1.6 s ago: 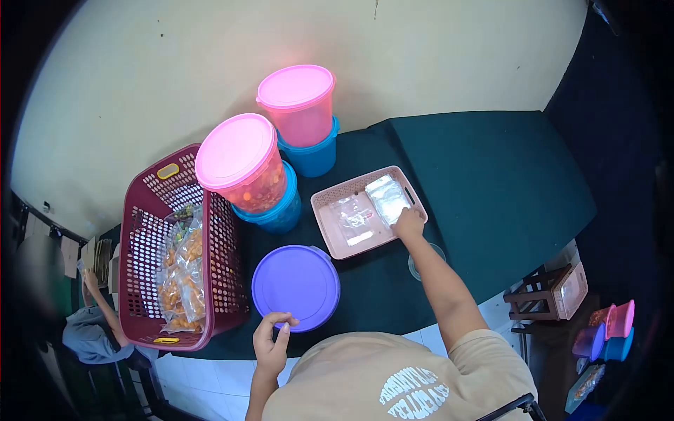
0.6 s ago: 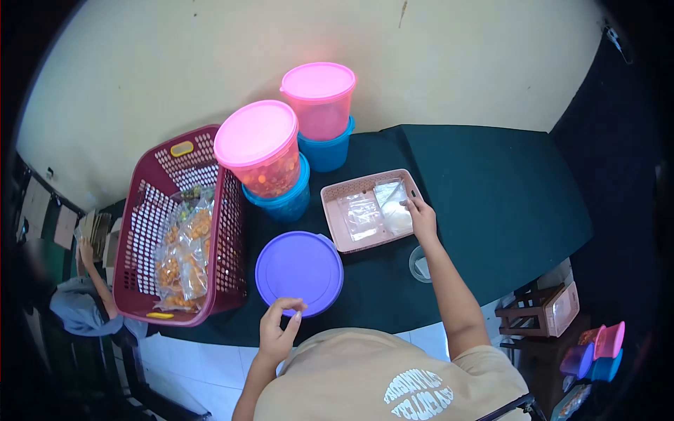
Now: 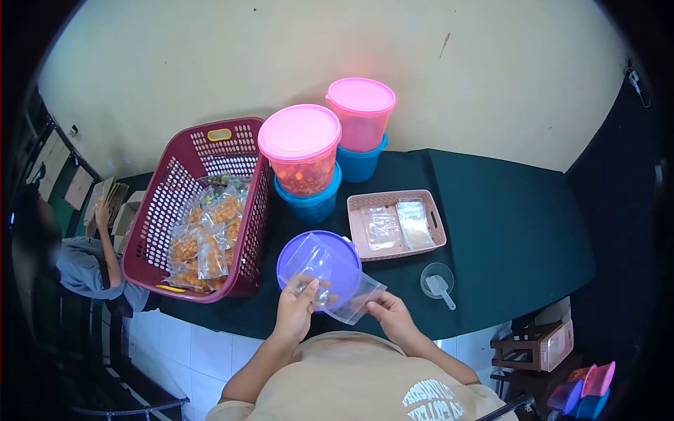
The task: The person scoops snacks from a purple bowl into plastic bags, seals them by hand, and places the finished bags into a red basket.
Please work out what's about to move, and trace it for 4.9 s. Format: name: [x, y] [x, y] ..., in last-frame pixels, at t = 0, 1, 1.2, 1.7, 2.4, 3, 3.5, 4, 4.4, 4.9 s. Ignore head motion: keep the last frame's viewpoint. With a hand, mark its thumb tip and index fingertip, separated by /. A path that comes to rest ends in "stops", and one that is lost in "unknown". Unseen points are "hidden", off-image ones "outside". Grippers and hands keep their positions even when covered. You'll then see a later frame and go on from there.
clear plastic zip bag: [348, 292] [339, 321] [335, 323] [281, 302] [242, 309] [262, 310] [272, 293] [284, 295] [299, 297] [301, 297]
round purple lid: [319, 270] [319, 270] [319, 270] [319, 270] [323, 246] [300, 127] stops
translucent plastic scoop: [440, 289] [440, 289] [440, 289] [440, 289] [440, 289] [440, 289] [440, 288] [447, 275] [373, 287] [352, 287]
left hand: [316, 283]/[317, 279] [353, 333]/[347, 298] [349, 329]/[341, 302] [293, 305]/[281, 286] [254, 323]/[243, 289] [272, 322]/[263, 293] [282, 291]/[272, 275] [286, 282]/[279, 275] [307, 291]/[296, 280] [314, 292]/[300, 280]
right hand: [369, 302]/[362, 303] [339, 317]/[347, 322] [340, 320]/[354, 323] [337, 314]/[342, 305] [319, 291]/[323, 281] [288, 158]/[294, 147] [447, 297]/[464, 293] [448, 291]/[452, 292] [385, 290]/[395, 288] [365, 288]/[372, 292]

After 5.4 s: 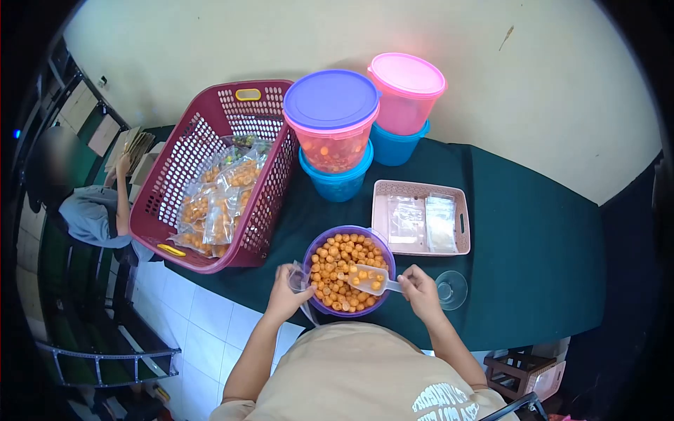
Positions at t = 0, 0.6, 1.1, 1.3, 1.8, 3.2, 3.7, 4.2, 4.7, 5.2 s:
clear plastic zip bag: [301, 288] [327, 290] [332, 295] [333, 296] [317, 320] [293, 292] [299, 291] [325, 299] stops
translucent plastic scoop: [373, 280] [369, 288] [358, 295] [349, 293] [328, 320] [341, 282] [364, 272] [362, 292] [363, 293] [367, 296]
left hand: [313, 288]/[299, 271] [345, 309]/[328, 267] [345, 311]/[334, 271] [347, 313]/[342, 269] [341, 336]/[364, 299] [311, 295]/[296, 275] [316, 302]/[299, 270] [337, 314]/[326, 272] [338, 313]/[326, 272] unknown
right hand: [397, 279]/[401, 284] [396, 284]/[406, 286] [383, 290]/[400, 285] [373, 279]/[390, 268] [345, 320]/[348, 313] [354, 289]/[355, 287] [385, 270]/[388, 276] [390, 285]/[395, 290] [389, 286]/[398, 291] [393, 289]/[408, 290]

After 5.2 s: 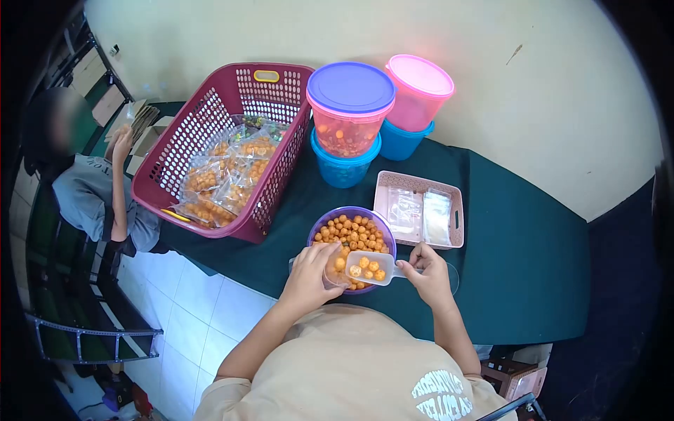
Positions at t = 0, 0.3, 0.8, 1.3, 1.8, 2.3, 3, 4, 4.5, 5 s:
clear plastic zip bag: [335, 271] [336, 272] [339, 274] [340, 275] [352, 280] [336, 289] [298, 268] [323, 271] [337, 270] [291, 261]
translucent plastic scoop: [374, 268] [375, 266] [373, 270] [374, 270] [381, 274] [385, 253] [400, 253] [373, 259] [368, 256] [458, 286]
right hand: [398, 264]/[412, 266] [399, 264]/[413, 265] [397, 266]/[411, 266] [397, 266]/[412, 264] [407, 268]/[423, 259] [408, 256]/[425, 249] [409, 250]/[421, 243] [399, 261]/[408, 260] [388, 265]/[401, 259] [466, 287]/[474, 289]

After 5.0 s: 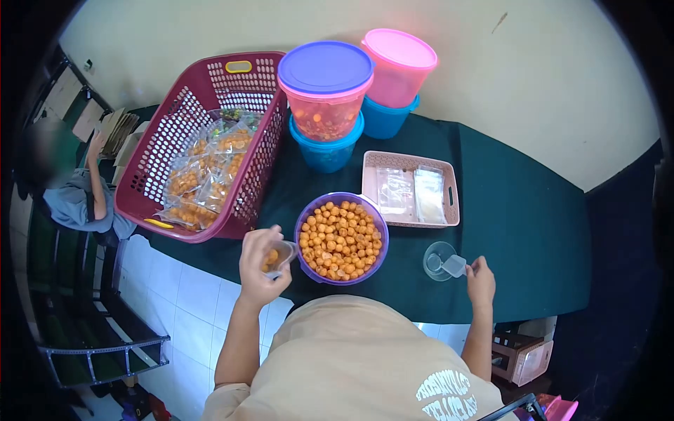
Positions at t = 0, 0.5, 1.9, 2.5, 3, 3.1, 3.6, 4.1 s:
clear plastic zip bag: [275, 259] [269, 247] [260, 242] [265, 245] [265, 254] stops
translucent plastic scoop: [457, 266] [443, 264] stops
left hand: [284, 261]/[263, 220] [280, 249]/[264, 215] [265, 251]/[259, 217] [272, 255]/[265, 219] [272, 263]/[264, 227] [271, 265]/[263, 229] [272, 265]/[264, 228] [277, 267]/[262, 231]
right hand: [466, 267]/[474, 268] [457, 275]/[462, 275] [339, 231]/[339, 226] [359, 224]/[361, 224] [350, 230]/[352, 225] [352, 228]/[353, 223] stops

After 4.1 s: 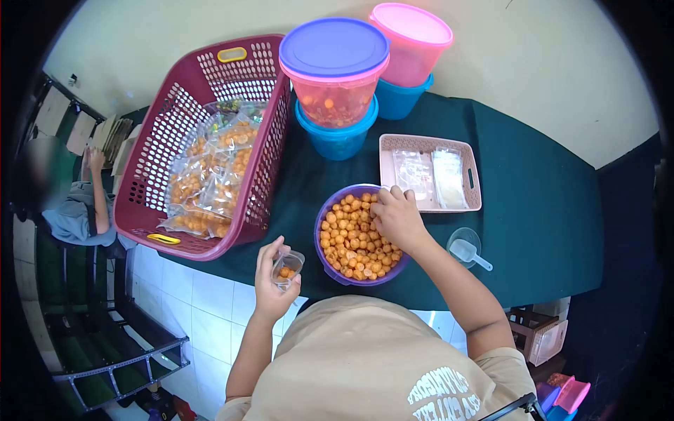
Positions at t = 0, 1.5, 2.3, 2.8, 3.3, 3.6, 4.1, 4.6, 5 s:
clear plastic zip bag: [286, 269] [276, 258] [277, 247] [337, 273] [390, 272] [384, 275] [387, 277] [392, 281] [394, 282]
round purple lid: [334, 47] [334, 47] [365, 229] stops
left hand: [300, 276]/[280, 238] [285, 266]/[274, 228] [292, 251]/[260, 230] [331, 278]/[324, 242] [378, 277]/[366, 251] [368, 269]/[362, 262] [372, 268]/[367, 267] [394, 272]/[386, 267] [394, 273]/[386, 272]
right hand: [378, 218]/[378, 213] [367, 110]/[371, 77] [394, 276]/[388, 273] [384, 287]/[384, 268] [404, 270]/[405, 263] [401, 273]/[401, 269] [411, 269]/[407, 260] [409, 265]/[408, 264] [400, 274]/[404, 269]

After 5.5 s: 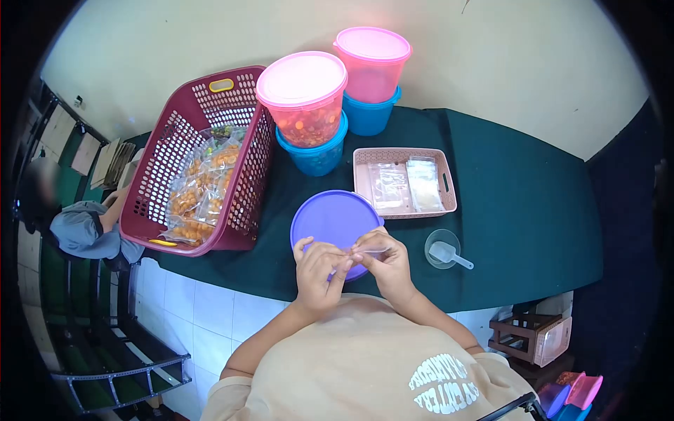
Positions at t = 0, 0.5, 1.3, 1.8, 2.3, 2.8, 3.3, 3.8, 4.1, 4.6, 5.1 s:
clear plastic zip bag: [355, 260] [365, 260] [342, 254] [322, 254] [318, 255] [334, 244] [343, 246] [310, 239] [226, 206] [172, 156] [190, 162]
left hand: [349, 261]/[344, 263] [355, 274]/[348, 278] [352, 264]/[340, 241] [343, 263]/[341, 258] [334, 266]/[332, 264] [312, 229]/[317, 223] [335, 258]/[339, 245] [303, 258]/[299, 247] [214, 233]/[220, 219] [162, 162]/[172, 163] [166, 156]/[171, 154]
right hand: [352, 257]/[354, 255] [369, 246]/[370, 247] [347, 263]/[348, 257] [349, 259]/[355, 255] [354, 250]/[362, 247] [335, 267]/[332, 256] [354, 256]/[348, 264] [310, 255]/[309, 245] [228, 223]/[232, 210] [165, 154]/[176, 153] [198, 146]/[218, 152]

